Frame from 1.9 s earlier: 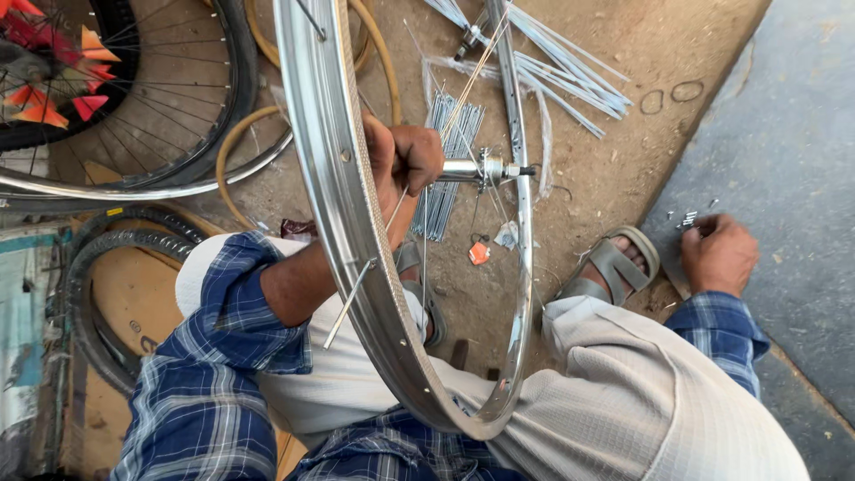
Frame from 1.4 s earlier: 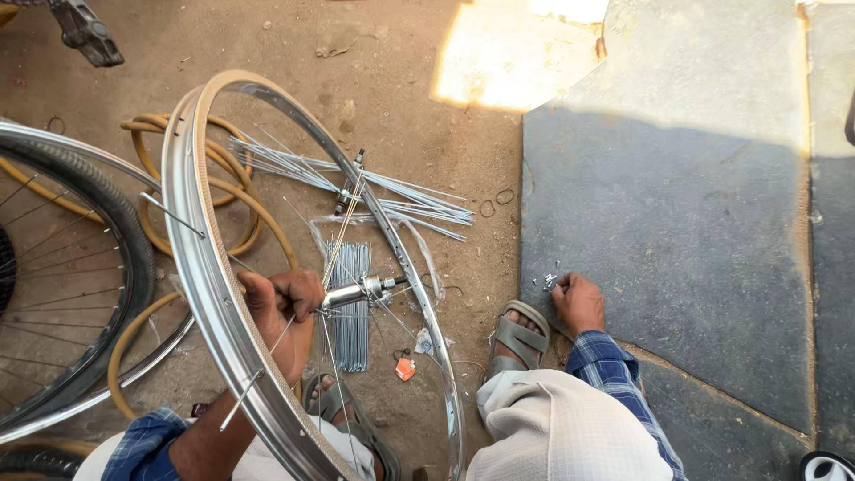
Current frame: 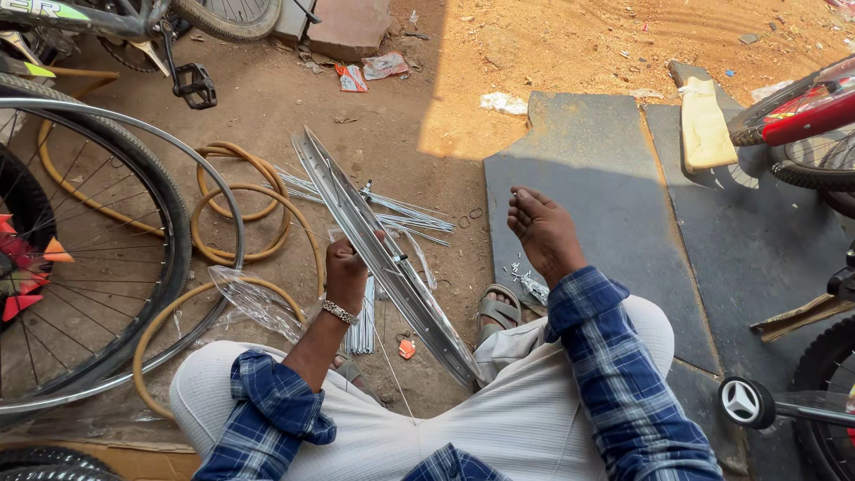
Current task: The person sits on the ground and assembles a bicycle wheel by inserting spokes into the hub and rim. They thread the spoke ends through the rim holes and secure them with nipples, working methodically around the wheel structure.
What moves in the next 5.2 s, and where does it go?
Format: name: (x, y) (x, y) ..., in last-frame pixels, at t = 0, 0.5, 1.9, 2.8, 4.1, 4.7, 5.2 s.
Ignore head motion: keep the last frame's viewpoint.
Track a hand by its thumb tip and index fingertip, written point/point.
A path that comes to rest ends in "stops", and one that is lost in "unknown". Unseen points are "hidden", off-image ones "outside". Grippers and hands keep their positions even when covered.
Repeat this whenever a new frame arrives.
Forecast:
silver bicycle wheel rim with hub and spokes: (381, 261) (388, 253) (400, 212) (388, 220) (385, 221) (403, 219) (391, 226)
small silver spoke nipple: (514, 195) (527, 181) (499, 233) (459, 240) (464, 245) (509, 247) (474, 256)
left hand: (373, 239)/(367, 257) (381, 242)/(361, 268) (414, 205)/(396, 230) (421, 206)/(400, 230) (423, 206)/(403, 231) (427, 208)/(406, 234) (430, 211)/(408, 235)
right hand: (524, 187)/(515, 185) (534, 187)/(529, 179) (504, 232)/(512, 223) (463, 245)/(461, 234) (441, 247)/(471, 243) (435, 286)/(473, 248) (447, 262)/(480, 254)

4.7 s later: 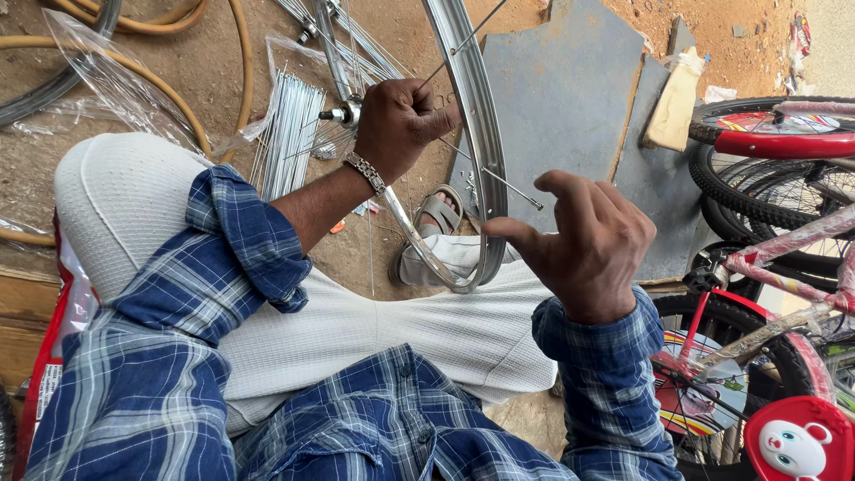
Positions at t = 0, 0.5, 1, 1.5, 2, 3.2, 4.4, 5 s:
silver bicycle wheel rim with hub and spokes: (421, 107) (419, 112) (419, 111) (422, 112) (418, 106) (406, 105) (399, 117) (409, 111)
small silver spoke nipple: (537, 204) (538, 210) (539, 211) (540, 212) (538, 205) (550, 211) (557, 210) (567, 213)
small silver spoke nipple: hidden hidden hidden hidden hidden outside (534, 23) (564, 20)
left hand: (463, 110)/(413, 128) (464, 115)/(415, 132) (467, 117)/(418, 132) (469, 118)/(423, 133) (465, 111)/(419, 127) (479, 119)/(430, 132) (479, 119)/(430, 137) (491, 121)/(439, 138)
right hand: (493, 233)/(552, 203) (499, 202)/(543, 210) (491, 239)/(551, 213) (503, 208)/(548, 205) (514, 206)/(514, 206) (577, 1)/outside (543, 35)/(537, 33) outside

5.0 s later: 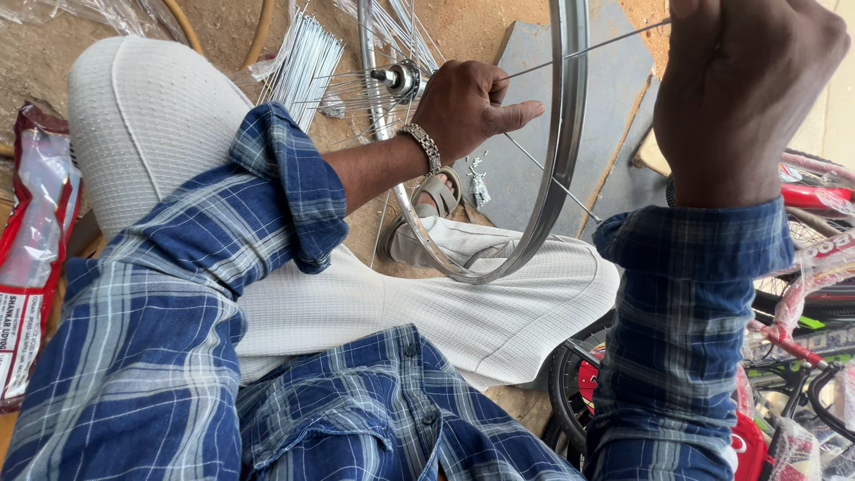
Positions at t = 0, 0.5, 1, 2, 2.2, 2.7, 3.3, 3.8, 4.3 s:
silver bicycle wheel rim with hub and spokes: (468, 83) (473, 88) (471, 86) (475, 91) (472, 94) (468, 96) (492, 128) (472, 109) (486, 111)
small silver spoke nipple: (596, 219) (595, 218) (593, 219) (591, 225) (589, 224) (584, 216) (554, 176) (516, 151) hidden
small silver spoke nipple: (669, 20) (661, 30) (667, 29) (660, 50) (650, 54) hidden hidden hidden hidden
left hand: (539, 112)/(481, 119) (543, 116)/(484, 121) (541, 116)/(483, 123) (541, 126)/(484, 129) (540, 125)/(481, 129) (526, 120)/(469, 123) (512, 97)/(459, 107) (479, 64)/(440, 89) unknown
right hand: outside (677, 18)/(682, 40) (672, 48)/(680, 69) (688, 35)/(695, 64) (688, 45)/(686, 68) (545, 419)/(567, 433) (553, 296)/(680, 274) (483, 233)/(508, 207) (513, 188)/(527, 172)

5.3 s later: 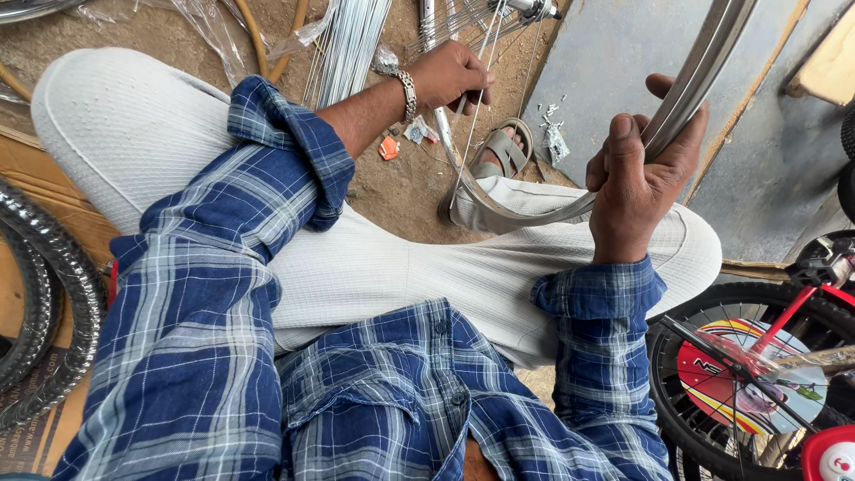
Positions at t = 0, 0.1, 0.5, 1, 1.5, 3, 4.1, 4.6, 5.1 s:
silver bicycle wheel rim with hub and spokes: (561, 40) (562, 42) (565, 61) (564, 75) (534, 20) outside outside outside outside
left hand: (494, 75)/(483, 96) (483, 78)/(467, 93) (496, 87)/(469, 88) (523, 98)/(518, 95) (497, 69)/(492, 71) (487, 78)/(487, 93) (489, 85)/(492, 99) (486, 86)/(487, 100) (482, 96)/(481, 113)
right hand: (622, 114)/(653, 91) (624, 113)/(656, 91) (584, 122)/(584, 115) (518, 144)/(511, 138) (494, 138)/(497, 142) (452, 3)/outside (453, 19)/(449, 17) (456, 46)/(459, 49) (511, 71)/(492, 70)

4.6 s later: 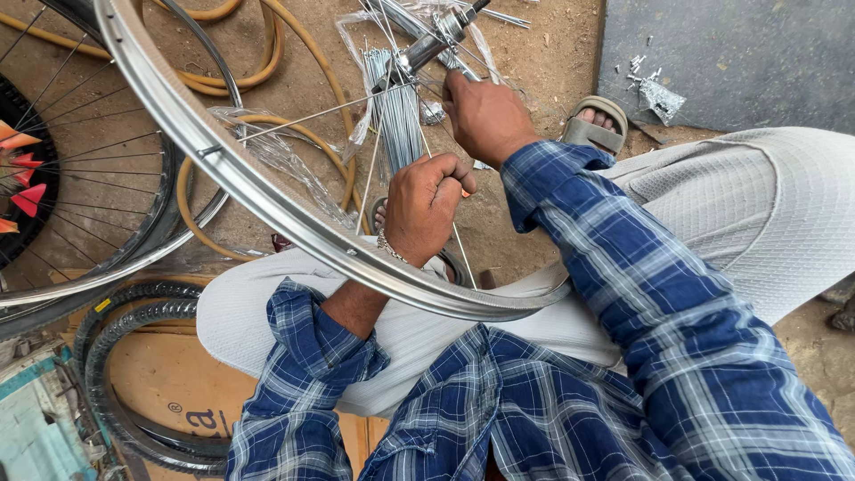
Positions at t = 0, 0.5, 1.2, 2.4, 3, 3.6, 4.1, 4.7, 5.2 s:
silver bicycle wheel rim with hub and spokes: (361, 100) (384, 92) (404, 87) (534, 44) (535, 35) (477, 69) (403, 43) (390, 34) (370, 30)
left hand: (452, 184)/(466, 188) (461, 184)/(473, 193) (472, 203)/(477, 209) (465, 183)/(475, 193) (458, 181)/(472, 192) (458, 177)/(467, 178) (478, 163)/(474, 158) (489, 124)/(481, 112) (477, 127)/(477, 75)
right hand: (447, 104)/(456, 97) (489, 130)/(476, 129) outside (460, 82)/(466, 71) (446, 80)/(457, 76) (448, 93)/(445, 82) (435, 58)/(439, 47) (409, 221)/(404, 86) (426, 141)/(445, 45)

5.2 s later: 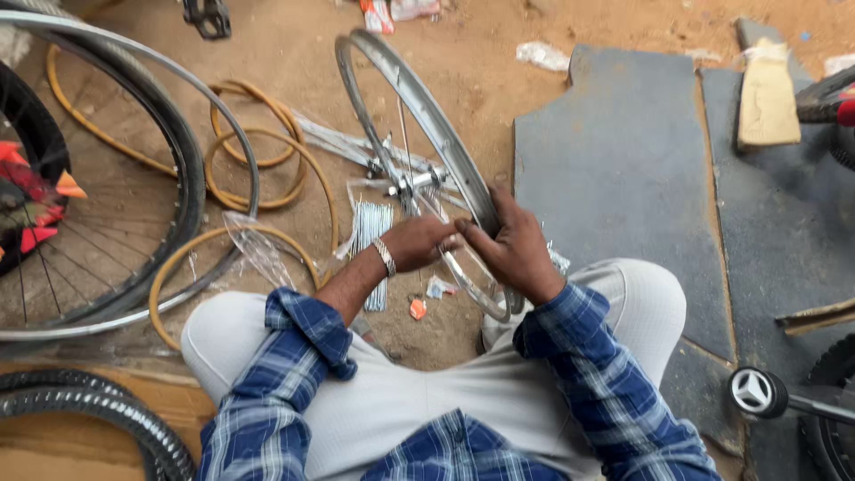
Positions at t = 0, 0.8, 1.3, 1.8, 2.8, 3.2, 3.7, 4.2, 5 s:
silver bicycle wheel rim with hub and spokes: (425, 180) (432, 173) (436, 177) (438, 172) (445, 168) (457, 178) (446, 189) stops
left hand: (462, 251)/(460, 228) (470, 231)/(465, 229) (467, 224)/(475, 218) (476, 206)/(473, 195) (477, 211)/(475, 196) (490, 225)/(485, 194) (474, 207)/(466, 210) stops
right hand: (462, 223)/(478, 185) (461, 212)/(466, 181) (515, 197)/(479, 175) (509, 203)/(469, 183) (502, 190)/(475, 189) (512, 189)/(474, 185) (477, 258)/(475, 251) (480, 242)/(473, 236) (472, 246)/(467, 241)

